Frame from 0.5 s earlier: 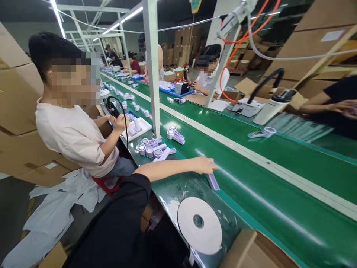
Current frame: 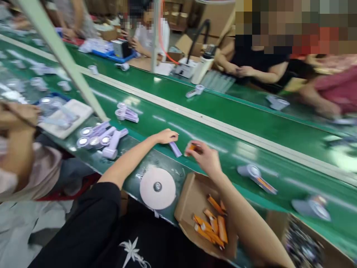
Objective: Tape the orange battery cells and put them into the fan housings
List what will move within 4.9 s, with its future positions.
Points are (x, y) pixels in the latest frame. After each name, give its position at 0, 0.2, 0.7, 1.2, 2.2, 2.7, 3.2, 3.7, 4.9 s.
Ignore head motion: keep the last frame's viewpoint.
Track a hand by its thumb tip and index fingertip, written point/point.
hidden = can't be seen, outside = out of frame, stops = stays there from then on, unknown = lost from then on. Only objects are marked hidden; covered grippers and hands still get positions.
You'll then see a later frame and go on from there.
white tape roll: (157, 188) (157, 188) (157, 188) (157, 188) (164, 173) (169, 191) (174, 189) (150, 176) (149, 177)
orange battery cell: (194, 148) (190, 146) (179, 147) (281, 205) stops
orange battery cell: hidden hidden hidden hidden (235, 245) hidden hidden outside (208, 159)
lavender fan housing: (174, 146) (178, 148) (177, 143) (197, 150) stops
lavender fan housing: (127, 116) (127, 116) (127, 116) (127, 116) (127, 116) (127, 116) (127, 116) (127, 116) (182, 150)
left hand: (177, 139)/(176, 142) (180, 139)/(178, 142) (181, 139)/(180, 142) (168, 177)/(174, 165) (152, 191)/(164, 181) (152, 198)/(171, 200) (167, 209)/(179, 201) (142, 201)/(154, 186) (178, 143)/(178, 144)
right hand: (188, 150)/(191, 144) (183, 147)/(184, 141) (175, 150)/(177, 147) (211, 188)/(204, 181) (211, 202)/(208, 196) (210, 225)/(204, 211) (231, 221)/(227, 205) (266, 236)/(272, 228) (197, 151)/(198, 144)

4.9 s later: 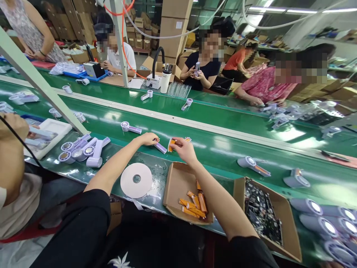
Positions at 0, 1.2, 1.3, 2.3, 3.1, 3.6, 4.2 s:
white tape roll: (136, 180) (135, 179) (137, 178) (141, 173) (151, 183) (154, 183) (149, 186)
orange battery cell: (172, 144) (184, 153) stops
orange battery cell: hidden hidden hidden hidden (195, 175) (180, 186) (224, 184)
lavender fan housing: (158, 146) (178, 153) stops
left hand: (157, 144)/(157, 144) (127, 198)/(137, 184) (129, 196)/(139, 183) (142, 192)/(142, 178) (142, 197)/(152, 185) (142, 194)/(157, 187) (151, 206)/(155, 187)
right hand: (170, 145)/(171, 140) (203, 212)/(197, 214) (195, 215)/(189, 209) (189, 185)/(191, 184) (194, 178)/(197, 173) (182, 194)/(185, 184) (215, 185)/(215, 178)

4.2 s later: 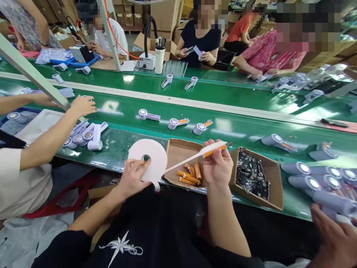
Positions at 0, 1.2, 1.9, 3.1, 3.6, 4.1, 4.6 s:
white tape roll: (147, 160) (141, 156) (141, 156) (141, 156) (142, 156) (148, 148) (157, 157)
orange battery cell: (215, 150) (224, 167) (190, 149) hidden (181, 121) stops
lavender fan housing: (148, 115) (158, 116) (161, 123) (165, 120) (175, 119) stops
left hand: (151, 178)/(153, 161) (154, 121)/(156, 120) (157, 126)/(160, 125) (170, 120)/(169, 117) (135, 166)/(144, 154) (145, 165)/(148, 152) (149, 171)/(157, 160)
right hand: (207, 151)/(208, 146) (225, 167)/(236, 169) (188, 152)/(191, 144) (167, 128)/(166, 125) (201, 168)/(197, 167) (155, 197)/(161, 205) (193, 163)/(192, 159)

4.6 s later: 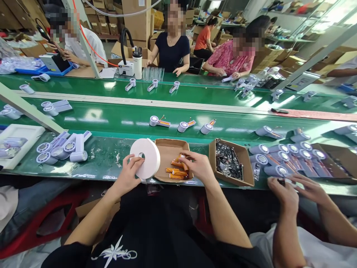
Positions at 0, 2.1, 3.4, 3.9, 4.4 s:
white tape roll: (144, 159) (126, 160) (135, 149) stops
orange battery cell: (183, 157) (180, 165) (178, 166) (175, 161) (160, 122)
left hand: (138, 174)/(145, 161) (123, 163)/(125, 160) (139, 131)/(142, 129) (139, 130)/(144, 130) (149, 125)/(147, 126)
right hand: (178, 159)/(177, 156) (171, 172)/(178, 163) (171, 174)/(173, 162) (171, 174)/(170, 160) (157, 128)/(158, 122)

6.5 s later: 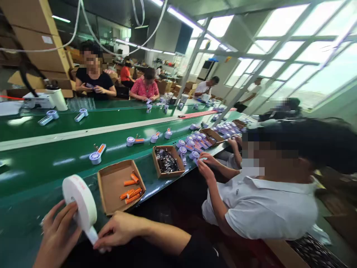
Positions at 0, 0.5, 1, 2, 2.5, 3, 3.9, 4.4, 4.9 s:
white tape roll: (79, 202) (84, 206) (100, 209) (100, 210) (97, 198) (99, 218) (74, 205) stops
orange battery cell: hidden (118, 187) (51, 199) (95, 192) (119, 191) (147, 144) (134, 159) (109, 147) (76, 154)
lavender fan housing: hidden outside outside outside outside outside (65, 162) (84, 160) (75, 164)
left hand: (85, 222)/(80, 208) (90, 224)/(81, 207) (89, 236)/(100, 209) (85, 237)/(101, 211) (86, 217)/(101, 203) (84, 237)/(99, 213) unknown
right hand: (94, 249)/(97, 249) (133, 181)/(132, 179) (124, 189)/(117, 190) (123, 197)/(118, 182) (120, 197)/(119, 189) (150, 149)/(150, 144) (136, 176)/(136, 170) (115, 168)/(114, 161) (86, 160)/(86, 154)

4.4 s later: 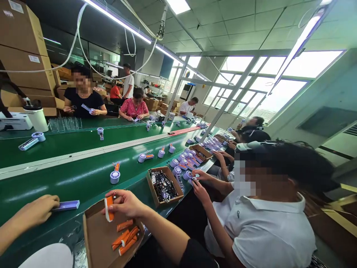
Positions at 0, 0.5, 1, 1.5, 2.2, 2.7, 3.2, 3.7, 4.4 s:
white tape roll: (50, 258) (50, 258) (50, 258) (50, 258) outside outside outside outside outside
orange battery cell: (109, 208) (53, 204) (56, 209) (57, 214) (60, 227) stops
lavender fan housing: (62, 205) (49, 217) (52, 219) (57, 217) stops
left hand: (48, 209)/(55, 209) (61, 208)/(62, 208) (65, 202)/(67, 203) (76, 198)/(72, 199) outside/(65, 255) outside outside outside outside
right hand: (106, 212)/(103, 199) (64, 200)/(65, 190) (73, 203)/(69, 195) (74, 212)/(75, 205) (125, 220)/(122, 224) outside outside outside (114, 231)/(115, 222)

